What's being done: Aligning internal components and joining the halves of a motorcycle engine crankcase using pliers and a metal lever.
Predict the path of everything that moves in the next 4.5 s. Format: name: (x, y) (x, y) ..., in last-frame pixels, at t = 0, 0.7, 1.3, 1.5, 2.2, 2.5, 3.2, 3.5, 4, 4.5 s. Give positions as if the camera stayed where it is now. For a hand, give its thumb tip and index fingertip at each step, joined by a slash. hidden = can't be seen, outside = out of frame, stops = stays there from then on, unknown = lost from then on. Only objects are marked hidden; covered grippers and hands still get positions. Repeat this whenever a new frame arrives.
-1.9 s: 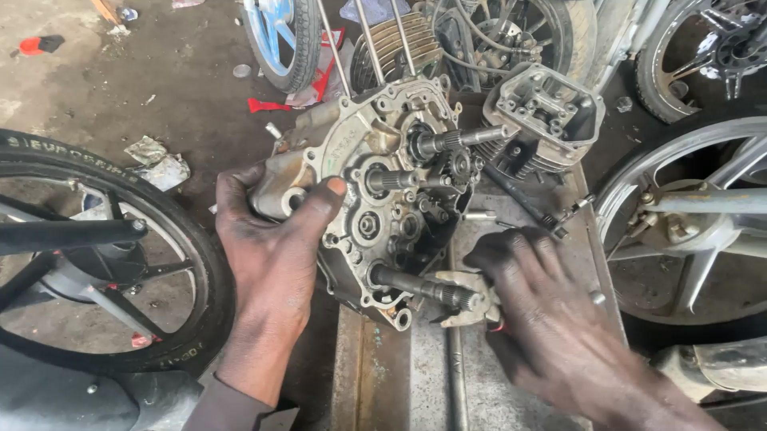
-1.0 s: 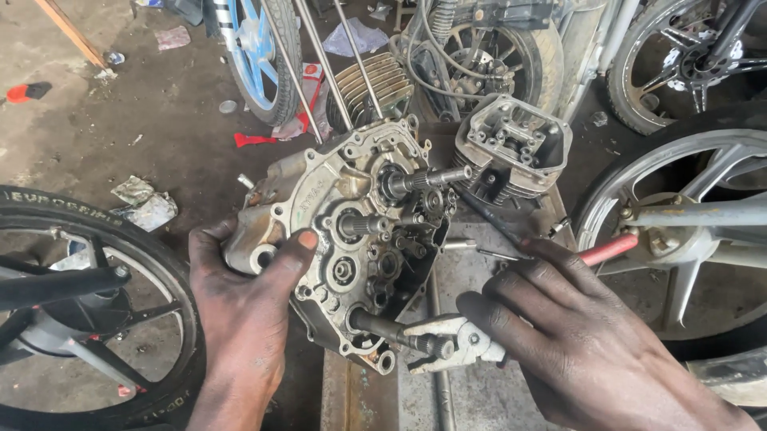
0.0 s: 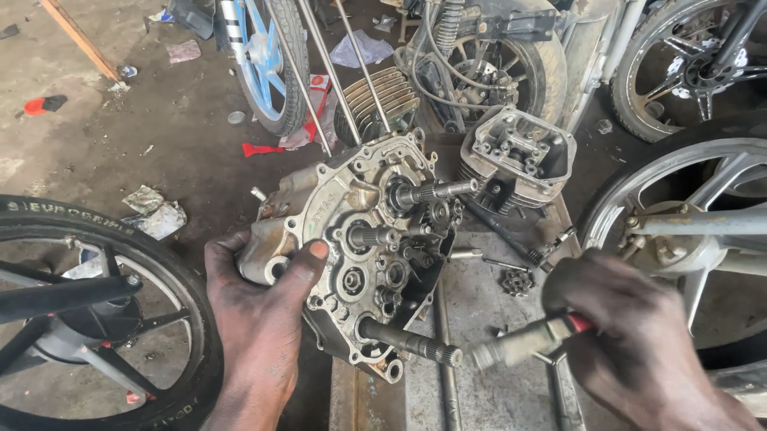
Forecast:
red-handled pliers: (554, 332) (455, 316) (488, 334) (472, 323) hidden hidden (471, 327) stops
long metal lever rod: (448, 383) (448, 383) (448, 383) (448, 383) (448, 383) (448, 383) (446, 374) (449, 373) (439, 357) (463, 303)
left hand: (313, 245)/(261, 238) (313, 246)/(261, 240) (314, 246)/(264, 238) (311, 248)/(257, 240) (313, 245)/(264, 237) (315, 248)/(259, 237) (310, 249)/(240, 217) (304, 245)/(238, 219) (290, 245)/(251, 224) (305, 254)/(258, 230)
right hand: (585, 315)/(561, 325) (476, 365)/(433, 337) (487, 334)/(487, 351) (458, 374)/(470, 334) (472, 367)/(457, 340) (439, 376)/(455, 365) (435, 381)/(441, 344) (430, 376)/(434, 344) (463, 274)/(436, 274) (453, 362)/(459, 365)

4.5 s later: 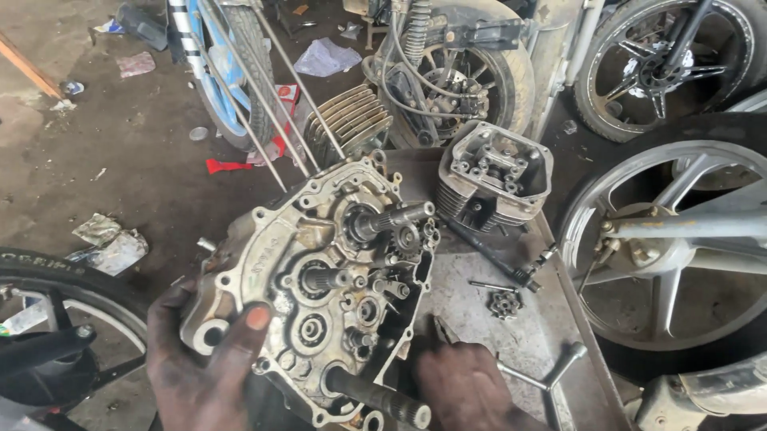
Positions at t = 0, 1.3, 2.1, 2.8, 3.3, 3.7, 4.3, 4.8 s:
motorcycle engine crankcase: (319, 290) (309, 297) (305, 298) (310, 295) (309, 298) (310, 298) (310, 301) (305, 302)
long metal lever rod: (441, 333) (462, 308) (416, 349) stops
splined metal ratchet ring: hidden hidden hidden hidden (463, 307) (446, 422) outside (422, 430)
left hand: (258, 314)/(204, 285) (239, 304)/(194, 292) (235, 306)/(190, 297) (242, 311)/(191, 301) stops
right hand: (435, 398)/(442, 400) (459, 322)/(472, 351) (427, 315)/(458, 344) (436, 268)/(424, 251) (458, 327)/(472, 346) outside/(423, 407) outside outside/(409, 425)

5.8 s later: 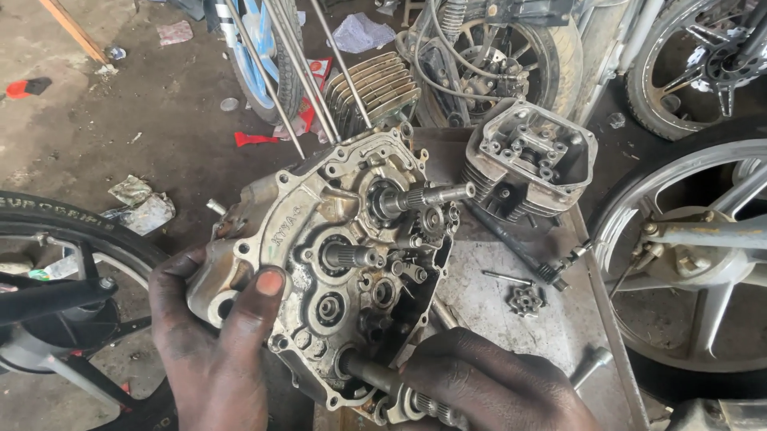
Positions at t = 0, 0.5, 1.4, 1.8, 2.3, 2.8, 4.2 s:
motorcycle engine crankcase: (331, 266) (330, 267) (330, 268) (326, 269) (330, 266) (324, 264) (312, 258)
splined metal ratchet ring: (410, 401) (395, 398) (477, 339) (480, 403) (445, 427) (424, 406) (358, 394)
left hand: (268, 276)/(210, 257) (271, 277)/(214, 257) (268, 272)/(215, 255) (265, 270)/(206, 260) (262, 274)/(211, 258) (248, 267)/(205, 260) (223, 258)/(191, 240)
right hand: (402, 414)/(357, 369) (380, 428)/(355, 370) (463, 373)/(466, 322) outside/(479, 364) outside/(428, 410) outside/(398, 372) (359, 423)/(327, 368)

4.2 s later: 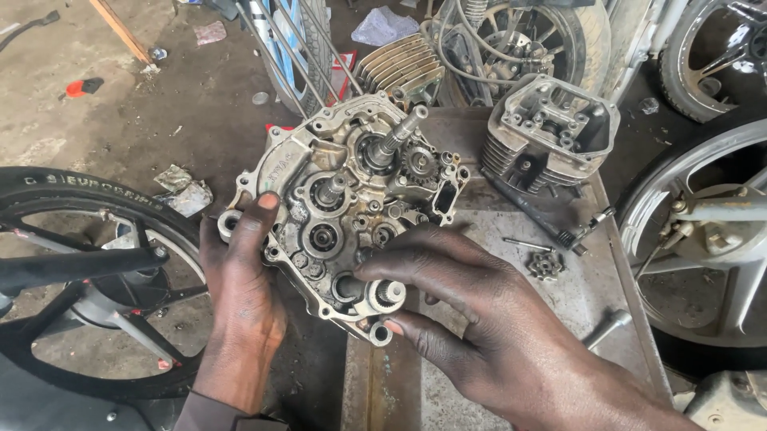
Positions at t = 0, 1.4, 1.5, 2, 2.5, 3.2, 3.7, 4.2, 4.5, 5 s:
motorcycle engine crankcase: (342, 208) (345, 213) (346, 212) (346, 214) (343, 212) (348, 216) (347, 218) (345, 216) (355, 223) (354, 221)
splined metal ratchet ring: (383, 296) (393, 301) (387, 300) (360, 294) (358, 294) (360, 295) (488, 216) stops
left hand: (268, 200)/(239, 191) (276, 203)/(245, 201) (275, 204)/(245, 200) (276, 204)/(244, 202) (279, 207)/(245, 207) (289, 206)/(252, 207) (293, 206)/(256, 202) (288, 208)/(256, 203) (237, 208)/(250, 194) (256, 184)/(273, 182)
right hand: (385, 317)/(358, 273) (402, 314)/(365, 295) (411, 308)/(358, 297) (380, 309)/(337, 281) (349, 325)/(338, 280) (382, 326)/(358, 274) (405, 348)/(384, 294) (402, 333)/(403, 288) (422, 319)/(415, 308) (415, 329)/(438, 331)

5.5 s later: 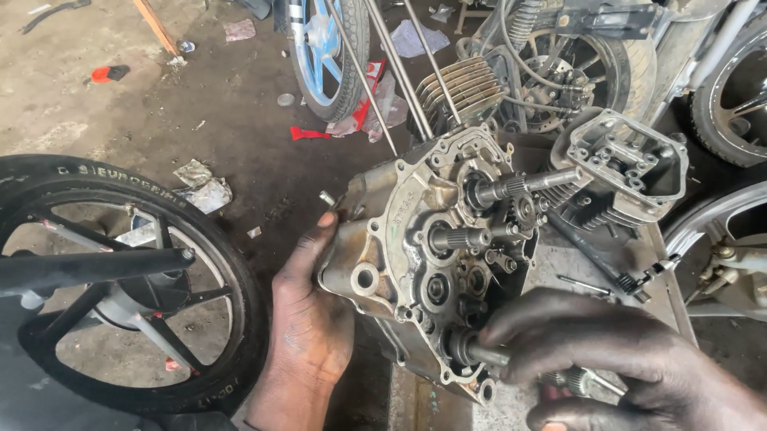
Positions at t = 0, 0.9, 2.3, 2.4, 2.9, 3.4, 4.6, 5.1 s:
motorcycle engine crankcase: (425, 254) (429, 250) (502, 236) (505, 234) (520, 236) (517, 238) (496, 235) (491, 242)
left hand: (328, 218)/(343, 210) (320, 229)/(338, 207) (453, 234)/(385, 183) (451, 236)/(394, 184) (466, 249)/(413, 179) (453, 252)/(390, 194) (444, 261)/(364, 210) (421, 246)/(365, 212)
right hand: (538, 416)/(503, 387) (561, 323)/(541, 295) (740, 200)/(657, 228) (744, 206)/(646, 229) (711, 237)/(643, 243) (734, 231)/(651, 242) (708, 239)/(637, 297) (654, 288)/(612, 298)

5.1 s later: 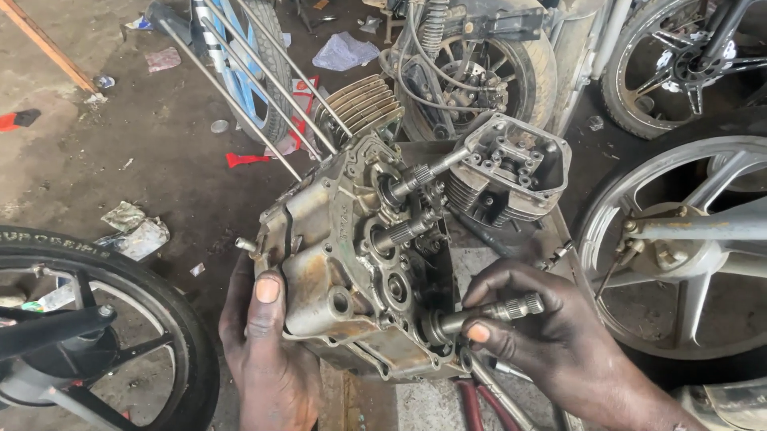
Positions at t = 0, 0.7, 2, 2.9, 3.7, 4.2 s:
motorcycle engine crankcase: (360, 263) (353, 264) (356, 262) (349, 266) (348, 267) (341, 261)
left hand: (277, 281)/(246, 248) (265, 269)/(252, 231) (271, 261)/(268, 237) (239, 277)/(260, 238) (233, 290)/(245, 245) (216, 257)/(254, 254)
right hand: (502, 287)/(480, 298) (461, 319)/(450, 309) (447, 346)/(432, 309) (502, 278)/(532, 336) (431, 329)/(451, 262) (314, 292)/(367, 203)

